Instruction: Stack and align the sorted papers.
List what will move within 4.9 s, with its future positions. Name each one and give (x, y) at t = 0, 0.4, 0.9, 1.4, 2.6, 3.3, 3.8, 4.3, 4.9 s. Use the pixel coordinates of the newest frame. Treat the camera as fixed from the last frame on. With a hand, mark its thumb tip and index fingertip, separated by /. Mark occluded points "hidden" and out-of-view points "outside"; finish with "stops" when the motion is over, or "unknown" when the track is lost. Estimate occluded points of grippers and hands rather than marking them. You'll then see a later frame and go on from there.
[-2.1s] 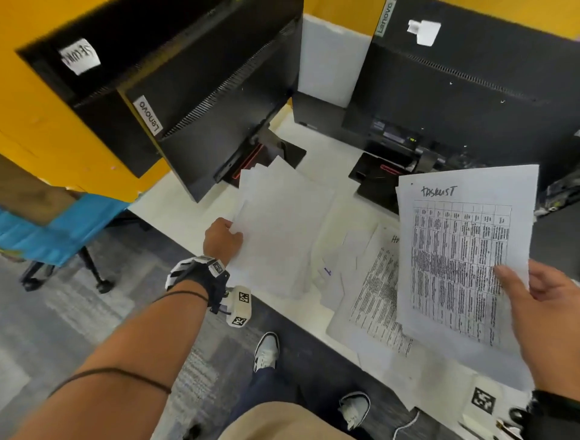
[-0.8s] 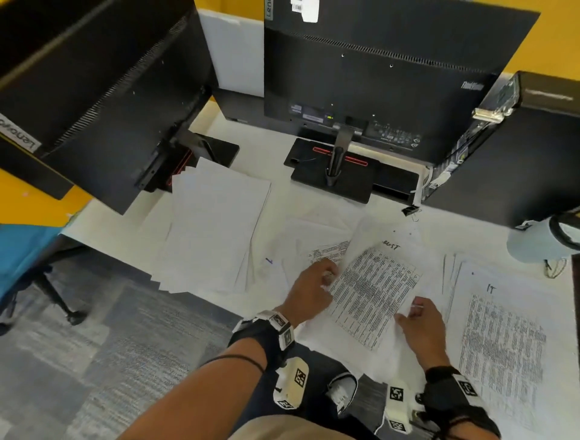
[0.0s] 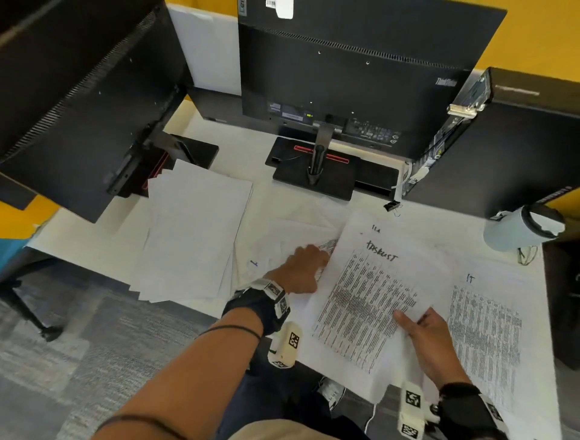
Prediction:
printed sheets headed TASKLIST: (367, 306) (361, 364) (357, 332) (369, 337) (363, 309) (383, 268) (423, 245) (492, 339) (493, 349)
printed sheet headed Admin: hidden hidden hidden hidden hidden hidden hidden (321, 277) (330, 269)
left hand: (314, 286)/(326, 262) (319, 282)/(310, 240) (313, 287)/(314, 279) (322, 273)/(314, 239) (300, 262)/(302, 260) (351, 260)/(352, 240) (371, 245)/(367, 218) (353, 332)/(359, 278) (356, 289)/(352, 287)
right hand: (392, 309)/(403, 322) (399, 347)/(399, 341) (393, 323)/(398, 309) (400, 328)/(417, 346) (399, 315)/(402, 309) (413, 264)/(430, 270) (424, 259)/(427, 245) (516, 331)/(517, 319) (489, 333)/(507, 321)

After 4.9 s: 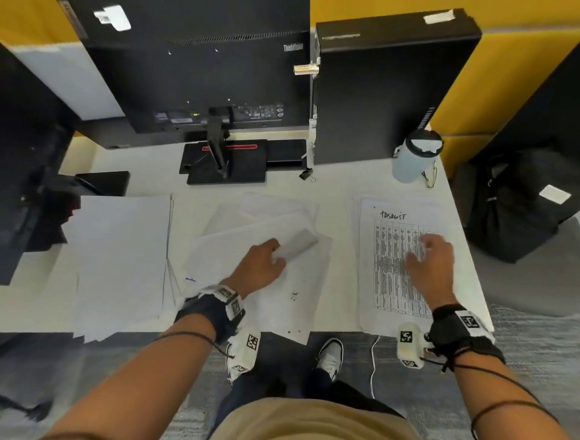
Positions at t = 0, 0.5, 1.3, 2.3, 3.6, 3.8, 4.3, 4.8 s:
printed sheets headed TASKLIST: (401, 268) (391, 259) (391, 259) (391, 259) (391, 259) (391, 259) (391, 259) hidden
printed sheet headed Admin: (258, 249) (248, 235) (214, 251) (200, 264) (232, 246) (233, 238) (263, 210) hidden
printed sheet headed HR: hidden hidden hidden (273, 258) (290, 266) (285, 263) (309, 245) (387, 251)
left hand: (281, 259)/(278, 259) (223, 234)/(222, 227) (171, 224)/(164, 217) (158, 263)/(144, 247) (223, 269)/(206, 262) (244, 285)/(230, 266) (260, 271)/(254, 239) (279, 284)/(265, 254)
right hand: (408, 255)/(420, 240) (303, 270)/(321, 236) (236, 244)/(233, 234) (294, 227)/(290, 221) (304, 226)/(317, 225) (296, 258)/(312, 238) (310, 249)/(315, 245) (391, 260)/(399, 243)

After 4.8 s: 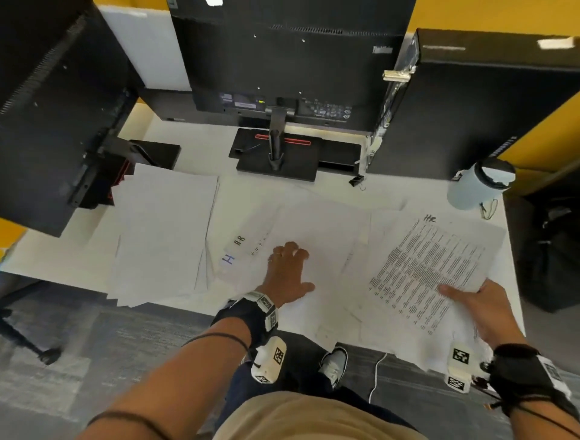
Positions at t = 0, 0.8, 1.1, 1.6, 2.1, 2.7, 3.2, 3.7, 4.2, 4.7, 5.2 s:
printed sheet headed HR: (428, 277) (453, 294) (449, 292) (449, 282) stops
few blank white sheets: (313, 249) (309, 259) (310, 261) (372, 233) (379, 254) (318, 250) (222, 215) (168, 232) hidden hidden hidden
printed sheets headed H-R: (246, 247) (246, 247) (246, 247) (246, 247) (298, 255) (265, 247) (279, 272) (280, 258) (290, 264) (300, 264) (319, 259)
left hand: (315, 288)/(304, 255) (302, 275)/(259, 238) (285, 254)/(270, 240) (368, 283)/(367, 259) (292, 310)/(302, 255) (273, 267)/(269, 261) (189, 252)/(192, 252) (131, 255)/(119, 248) (236, 267)/(237, 252) (271, 284)/(259, 243) (269, 305)/(273, 259)
right hand: (439, 289)/(449, 272) (503, 295)/(502, 294) (483, 295)/(512, 286) (351, 241)/(357, 236) (393, 251)/(394, 243) (329, 240)/(329, 233) (251, 221)/(251, 212) (264, 265)/(265, 249) (333, 270)/(354, 249) (335, 269)/(345, 254) (347, 272)/(360, 260)

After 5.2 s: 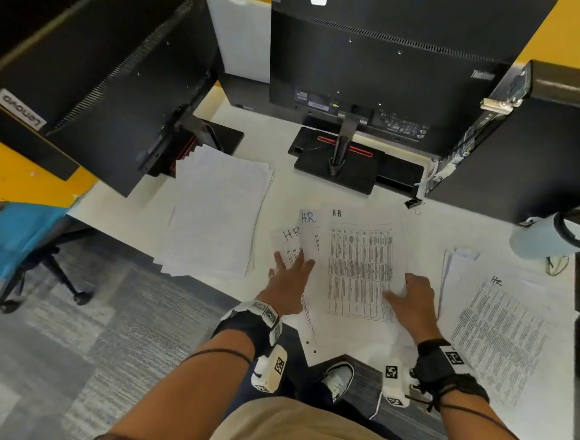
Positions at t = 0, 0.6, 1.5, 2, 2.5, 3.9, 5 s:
stack of printed table sheets: (501, 340) (501, 340) (501, 340) (501, 340) (501, 340) (501, 340) (494, 351)
printed sheets headed H-R: (361, 274) (407, 281) (368, 295) (366, 312) (409, 327) (384, 283) (508, 356)
printed sheet headed IT: hidden hidden hidden (294, 249) (337, 262) (386, 199) hidden
left hand: (300, 306)/(313, 263) (305, 285)/(285, 236) (301, 250)/(293, 246) (337, 279)/(342, 267) (317, 273)/(301, 230) (337, 288)/(337, 269) (454, 333)/(429, 297)
right hand: (385, 294)/(400, 284) (436, 309)/(436, 307) (394, 315)/(395, 303) (394, 298)/(397, 287) (436, 325)/(439, 322) (396, 286)/(407, 280) (509, 360)/(536, 363)

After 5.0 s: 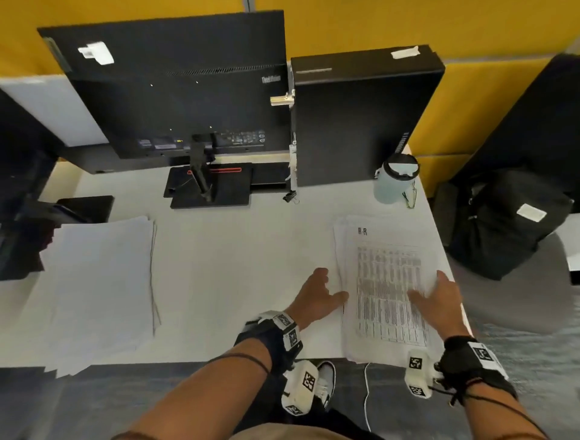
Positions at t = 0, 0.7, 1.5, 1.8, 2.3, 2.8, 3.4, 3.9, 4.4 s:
stack of printed table sheets: (390, 290) (297, 294) (251, 226) (234, 211) (226, 216) (230, 219) (223, 236) (236, 222) (252, 219)
printed sheets headed H-R: (390, 290) (302, 294) hidden hidden hidden hidden hidden hidden hidden
left hand: (349, 292)/(326, 271) (272, 281)/(254, 273) (242, 225)/(238, 203) (235, 217)/(226, 188) (232, 218)/(226, 189) (230, 214)/(227, 197) (220, 206)/(217, 182) (211, 193)/(214, 189) (211, 215)/(214, 205)
right hand: (405, 292)/(425, 284) (322, 287)/(347, 265) (304, 209)/(306, 187) (289, 204)/(303, 178) (284, 204)/(308, 176) (294, 192)/(297, 181) (296, 208)/(298, 194) (318, 216)/(353, 185) (337, 205)/(361, 183)

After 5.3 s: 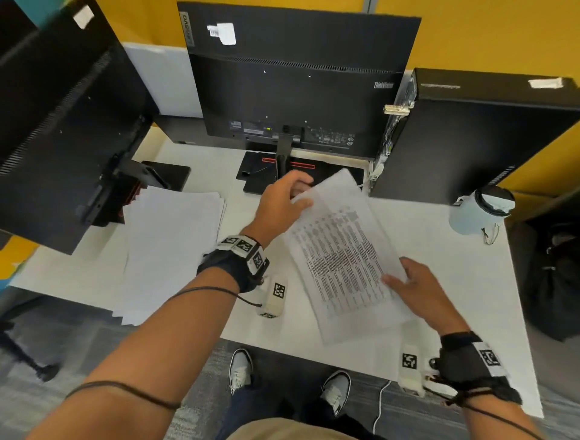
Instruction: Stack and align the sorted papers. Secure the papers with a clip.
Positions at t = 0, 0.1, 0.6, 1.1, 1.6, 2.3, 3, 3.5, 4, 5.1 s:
stack of blank white sheets: (170, 252) (170, 252) (159, 252) (160, 263) (176, 263) (67, 188) (84, 203) (154, 211) (228, 217) (346, 275)
stack of printed table sheets: (343, 260) (341, 269) (313, 269) (313, 269) (313, 269) (313, 269) (313, 269) (313, 269) (313, 269) hidden
left hand: (313, 204)/(311, 184) (302, 212)/(294, 182) (214, 286)/(202, 256) (186, 277)/(151, 262) (207, 271)/(178, 256) (183, 206)/(173, 184) (191, 202)/(185, 182) (200, 231)/(196, 221) (254, 227)/(257, 212) (330, 273)/(302, 262)
right hand: (382, 276)/(380, 268) (375, 292)/(374, 285) (349, 300)/(366, 283) (231, 285)/(257, 255) (239, 280)/(264, 259) (248, 190)/(260, 170) (251, 204)/(264, 185) (256, 226)/(266, 210) (332, 230)/(336, 224) (362, 293)/(380, 273)

